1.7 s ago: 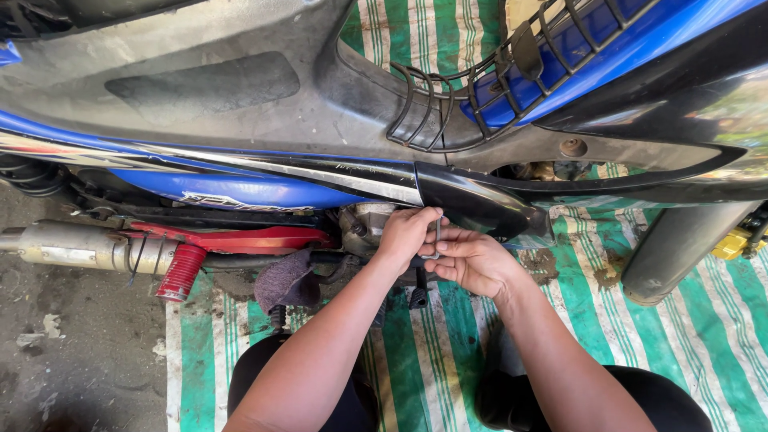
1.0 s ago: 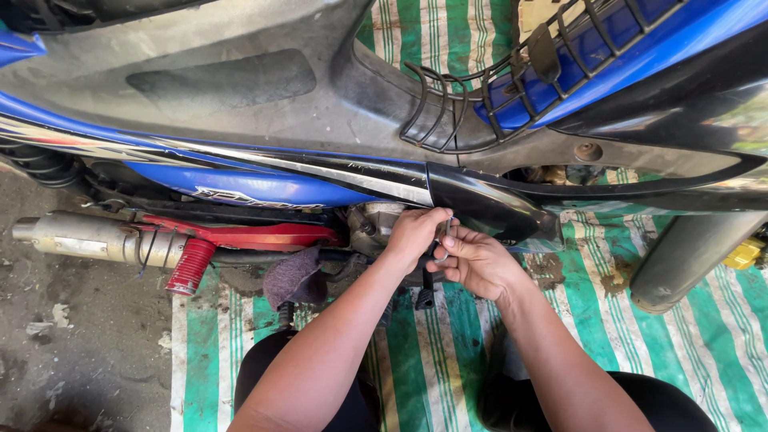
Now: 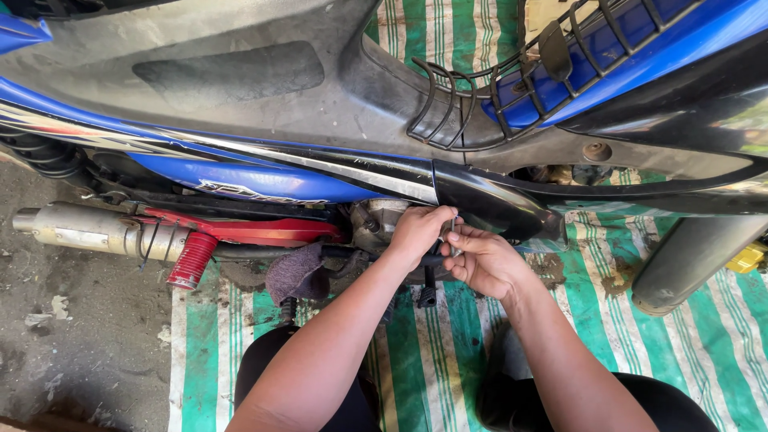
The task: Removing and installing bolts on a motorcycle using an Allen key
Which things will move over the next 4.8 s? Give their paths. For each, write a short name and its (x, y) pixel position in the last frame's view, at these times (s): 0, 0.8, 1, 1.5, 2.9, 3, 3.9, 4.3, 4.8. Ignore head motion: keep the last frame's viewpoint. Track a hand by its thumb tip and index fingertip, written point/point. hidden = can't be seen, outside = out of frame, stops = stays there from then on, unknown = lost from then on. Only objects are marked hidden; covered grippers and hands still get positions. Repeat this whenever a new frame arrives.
silver Allen key: (454, 236) (455, 241) (456, 242) (457, 236) (451, 236) (451, 239) (448, 247) (473, 268) hidden
left hand: (460, 208)/(457, 226) (464, 211)/(461, 233) (462, 209)/(460, 228) (461, 208)/(459, 225) (455, 205)/(454, 223) (455, 206)/(455, 226) (459, 220)/(454, 236) (483, 250)/(479, 254) (534, 392)/(525, 395)
right hand: (449, 235)/(446, 236) (451, 234)/(451, 235) (453, 233)/(453, 232) (454, 228)/(452, 228) (454, 233)/(448, 226) (452, 233)/(447, 226) (445, 241)/(448, 242) (464, 279)/(466, 271) (493, 317)/(492, 311)

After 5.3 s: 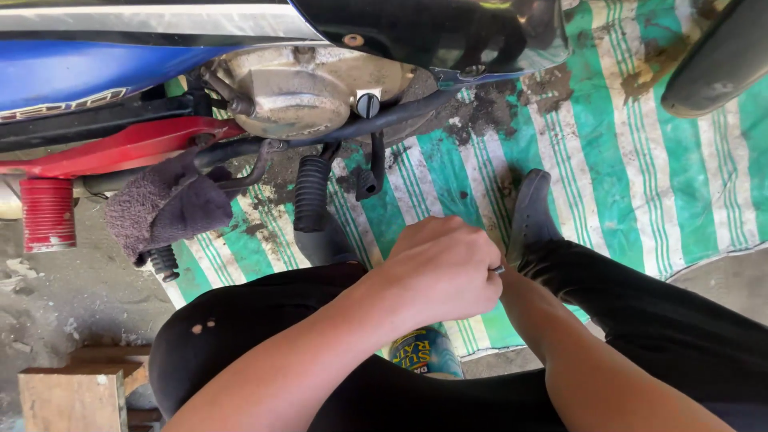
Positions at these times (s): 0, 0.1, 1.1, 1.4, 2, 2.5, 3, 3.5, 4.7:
silver Allen key: hidden hidden (505, 203) (520, 183) (495, 173) (497, 155) (488, 166) stops
small silver bolt: hidden hidden (443, 232) (463, 209) (447, 202) (447, 185) (444, 185) (441, 185) hidden
left hand: (485, 274)/(474, 292) (477, 267)/(465, 290) (434, 252)/(431, 276) (447, 231)/(438, 260) (431, 214)/(417, 222) (439, 200)/(424, 202) (432, 203)/(427, 206) (430, 198)/(414, 208) (439, 198)/(425, 192)
right hand: (467, 161)/(466, 144) (465, 164)/(465, 144) (456, 235)/(451, 226) (463, 226)/(462, 206) (454, 211)/(451, 202) (457, 192)/(453, 181) (447, 187)/(457, 198) (449, 193)/(446, 180) (454, 182)/(449, 177)

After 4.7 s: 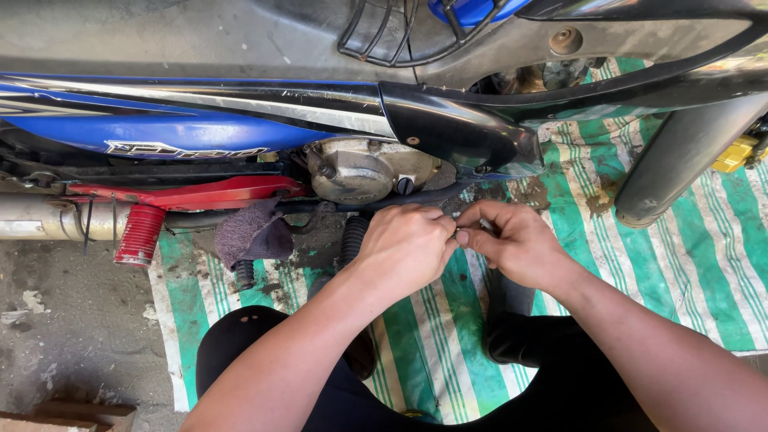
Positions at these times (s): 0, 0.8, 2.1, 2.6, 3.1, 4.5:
silver Allen key: (487, 224) (496, 214) hidden hidden (500, 220) (504, 230)
bunch of bolts with blue washers: hidden hidden (423, 230) hidden hidden (440, 237)
left hand: (454, 243)/(443, 240) (460, 238)/(468, 227) (468, 247)/(471, 236) (466, 249)/(469, 240) (468, 248)/(467, 240) (436, 188)/(485, 206)
right hand: (463, 237)/(459, 234) (477, 226)/(471, 229) (497, 211)/(471, 233) (491, 214)/(471, 242) (468, 226)/(462, 228) (460, 243)/(461, 209)

